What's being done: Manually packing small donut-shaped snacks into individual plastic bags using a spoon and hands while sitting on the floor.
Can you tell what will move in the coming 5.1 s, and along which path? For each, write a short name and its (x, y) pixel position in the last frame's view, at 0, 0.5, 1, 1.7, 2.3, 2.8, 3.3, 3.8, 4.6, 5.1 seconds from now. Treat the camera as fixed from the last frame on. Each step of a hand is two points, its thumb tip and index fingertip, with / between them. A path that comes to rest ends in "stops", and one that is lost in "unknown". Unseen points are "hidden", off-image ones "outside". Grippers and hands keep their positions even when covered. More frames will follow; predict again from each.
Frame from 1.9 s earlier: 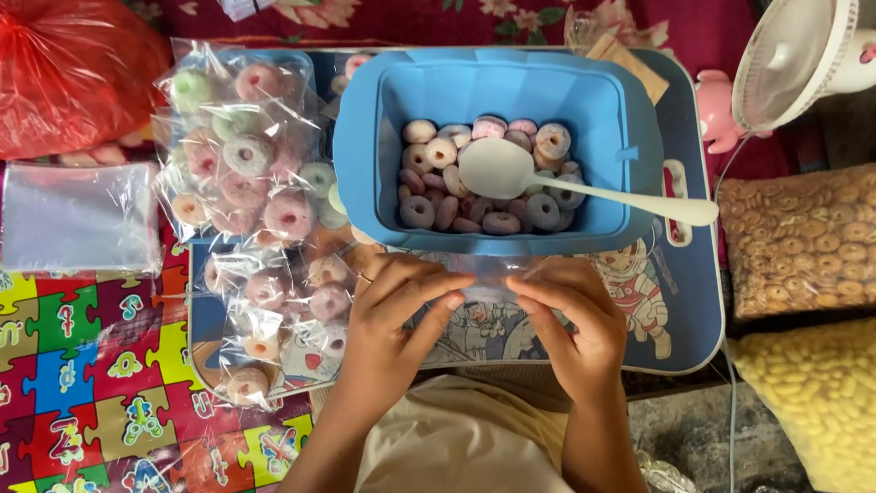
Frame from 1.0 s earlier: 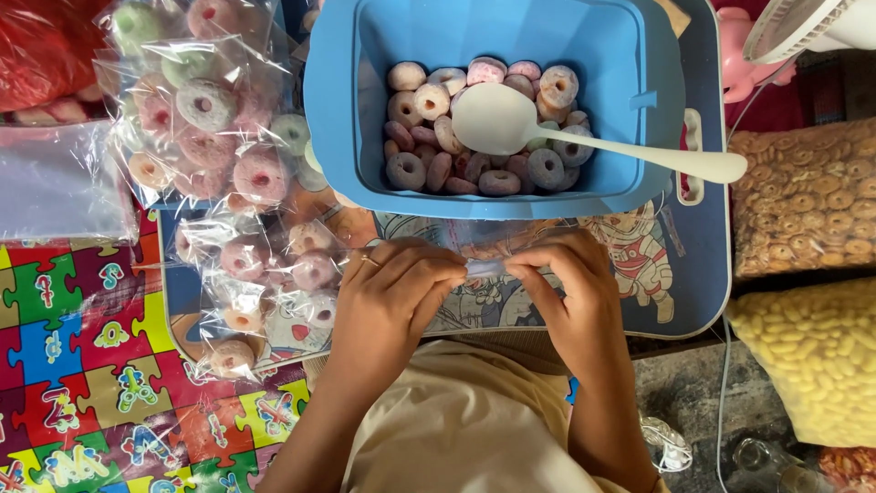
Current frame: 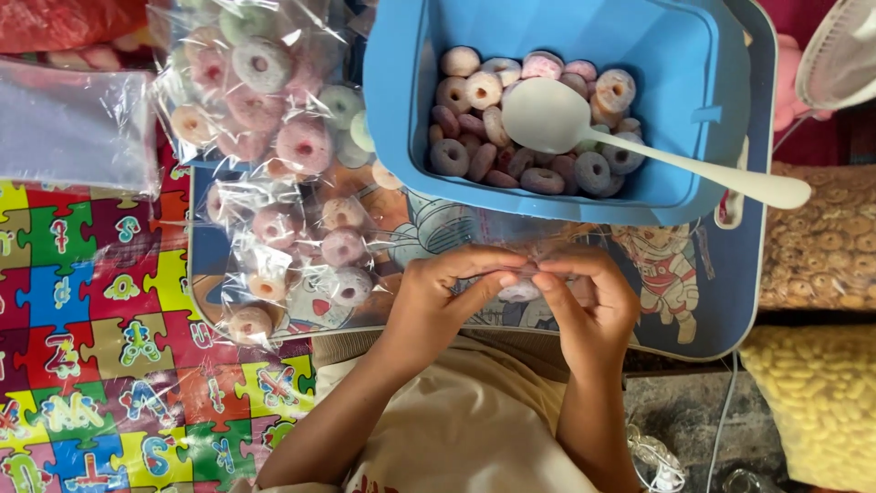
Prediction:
white plastic spoon: (632, 147) (632, 147) (632, 147) (632, 147) (632, 147) (632, 147) (632, 147) (632, 147) (651, 124) (541, 99)
small clear bag containing a pale donut: (521, 281) (517, 288) (189, 38) (243, 17) stops
small clear plastic bag: hidden hidden hidden hidden (504, 234) (512, 238) (513, 278) (482, 283) (365, 260) (315, 243)
left hand: (514, 275)/(525, 250) (500, 309)/(509, 257) (190, 54)/outside (71, 76)/(96, 42) (353, 264)/(334, 195) (400, 281)/(399, 229) (494, 336)/(504, 271) (482, 286)/(467, 288) (326, 240)/(348, 253) (277, 264)/(273, 261)
right hand: (539, 269)/(544, 261) (555, 280)/(559, 273) (603, 287)/(612, 237) (527, 246)/(533, 221) (502, 227)/(509, 234) (534, 223)/(541, 200) (518, 310)/(516, 304) (477, 311)/(498, 288) (749, 124)/(710, 113) (563, 128)/(537, 106)

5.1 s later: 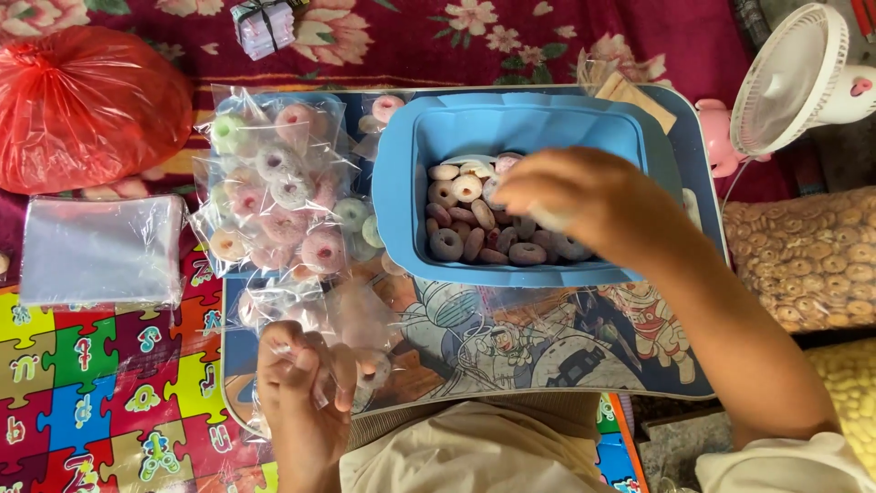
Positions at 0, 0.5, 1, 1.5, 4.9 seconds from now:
white plastic spoon: (513, 186) (552, 198) (602, 163) (638, 192) (772, 152)
small clear plastic bag: (342, 329) (352, 325) (380, 289) (415, 213) (560, 194)
lavender donut snack: hidden (507, 192) (510, 203) (512, 209) (553, 228)
left hand: (312, 351)/(308, 349) (313, 336)/(321, 332) (377, 287)/(378, 257) (422, 228)/(432, 195) (571, 151)/(593, 96)
right hand: (535, 208)/(511, 196) (575, 221)/(570, 204) (652, 133)/(637, 139) (760, 177)/(717, 185) outside/(824, 207)

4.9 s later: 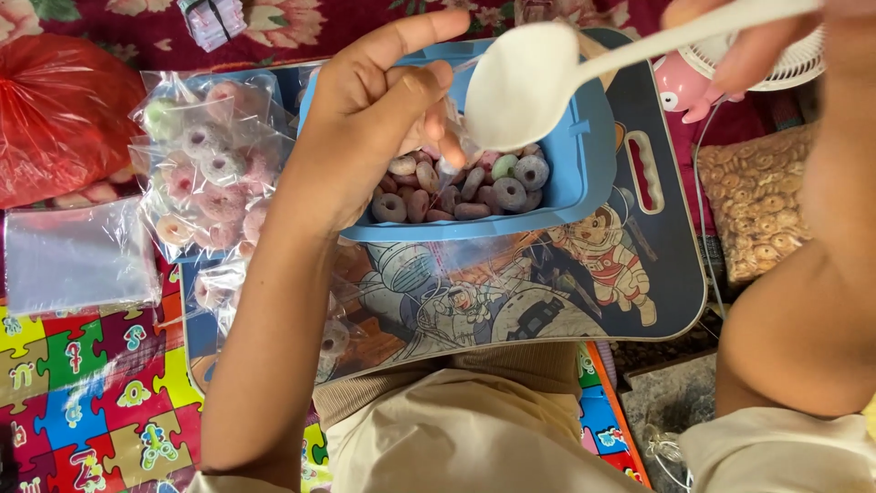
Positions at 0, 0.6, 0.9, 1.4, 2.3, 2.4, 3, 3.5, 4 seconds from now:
white plastic spoon: (643, 51) (544, 180) (536, 180) stops
small clear plastic bag: (452, 123) (410, 153) (445, 168) (494, 273) (480, 287) (482, 288) (471, 291) (411, 286) (418, 285)
lavender donut snack: (450, 159) (413, 171) (448, 175) (474, 288) hidden hidden hidden (414, 286) (411, 297)
left hand: (446, 73)/(469, 17) (390, 129)/(392, 77) (427, 191)/(412, 110) (461, 291)/(459, 237) (472, 299)/(471, 287) (474, 299)/(471, 288) (470, 300)/(464, 293) (403, 306)/(402, 301) (401, 302)/(392, 303)
right hand: (799, 19)/(691, 98) (609, 183)/(604, 159) (568, 255)/(622, 224) (513, 289)/(515, 269) (485, 306)/(487, 307) (482, 304)/(493, 308) (481, 316)/(488, 318) (563, 260)/(566, 262) (600, 248)/(601, 234)

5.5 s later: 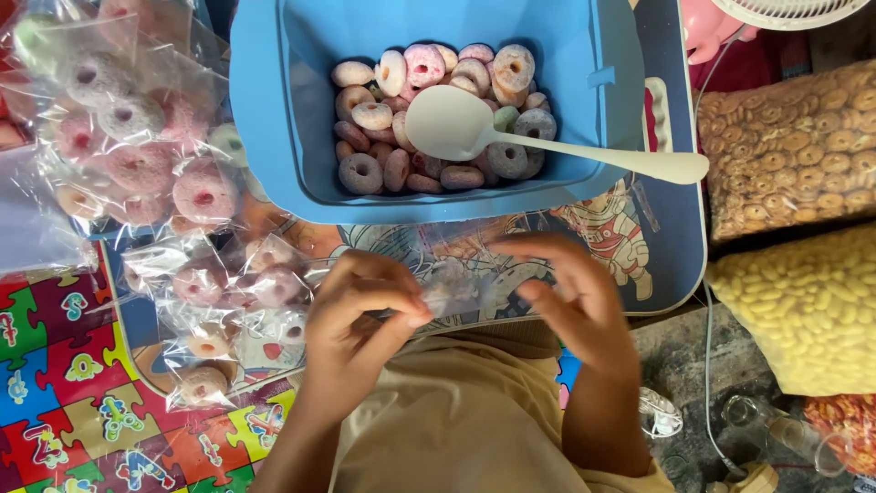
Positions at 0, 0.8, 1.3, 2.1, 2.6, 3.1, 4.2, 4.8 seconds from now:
small clear plastic bag: (458, 288) (454, 259) (454, 255) (443, 257) (457, 278) (388, 309) (225, 279) (225, 279)
lavender donut snack: (449, 293) (449, 268) (446, 262) (440, 262) (455, 289) (383, 312) (225, 279) (225, 279)
left hand: (421, 305)/(421, 306) (418, 278)/(423, 273) (410, 271)/(414, 264) (411, 271)/(416, 274) (442, 318)/(419, 249) (366, 338)/(349, 292) (143, 337)/(125, 310) (203, 319)/(192, 293)
right hand: (525, 283)/(506, 247) (495, 268)/(496, 265) (497, 256)/(494, 265) (477, 252)/(468, 262) (490, 275)/(492, 271) (503, 274)/(506, 247) (436, 252)/(438, 233) (454, 218)/(462, 213)

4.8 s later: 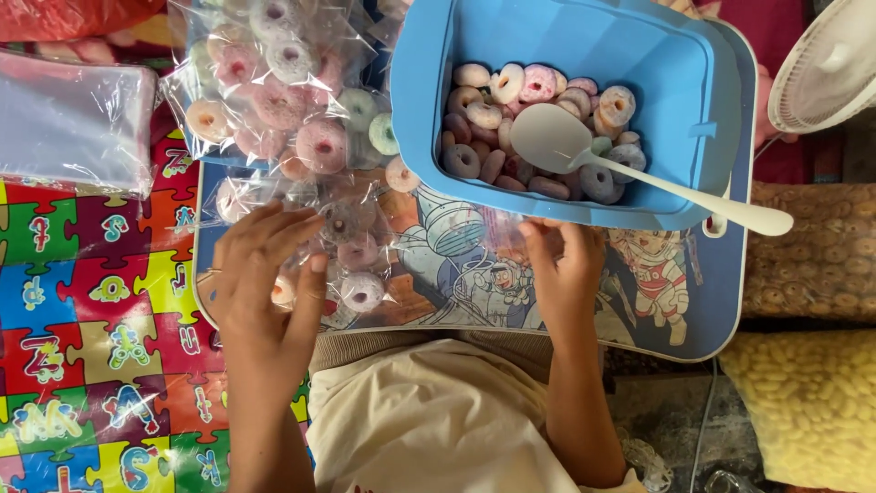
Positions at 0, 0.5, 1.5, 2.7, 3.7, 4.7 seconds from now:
white plastic spoon: (634, 174) (634, 174) (634, 174) (665, 162) (640, 82) (778, 186)
small clear plastic bag: (509, 236) (497, 295) (514, 297) (374, 283) (365, 267) (535, 109)
pink donut snack: hidden hidden hidden hidden (536, 111) (582, 125)
left hand: (319, 255)/(317, 228) (476, 390)/(487, 302) (512, 353)/(483, 274) (342, 263)/(334, 271) (329, 265)/(346, 259) (542, 128)/(552, 89)
right hand: (527, 229)/(534, 227) (498, 327)/(498, 324) (532, 297)/(541, 291) (777, 191)/(757, 176) (739, 41)/(718, 55) outside

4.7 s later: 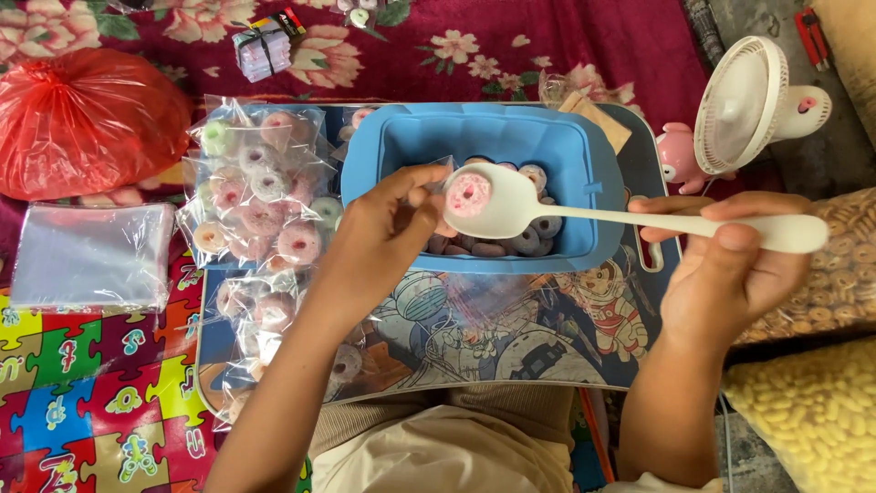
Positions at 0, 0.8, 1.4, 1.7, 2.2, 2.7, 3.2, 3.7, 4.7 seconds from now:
white plastic spoon: (602, 215) (582, 159) (562, 102) (545, 132) (553, 203) (538, 217) stops
small clear plastic bag: (435, 189) (477, 161) (458, 162) (450, 163) (419, 184) (481, 223) (505, 318) (478, 318) (472, 321)
pink donut snack: (467, 194) hidden hidden hidden (424, 206) (479, 226) (483, 332) hidden hidden
left hand: (439, 201)/(449, 173) (471, 147)/(484, 109) (445, 136)/(454, 90) (439, 142)/(445, 97) (412, 179)/(406, 123) (482, 248)/(477, 175) (481, 334)/(478, 289) (468, 325)/(476, 329) (460, 318)/(464, 314)

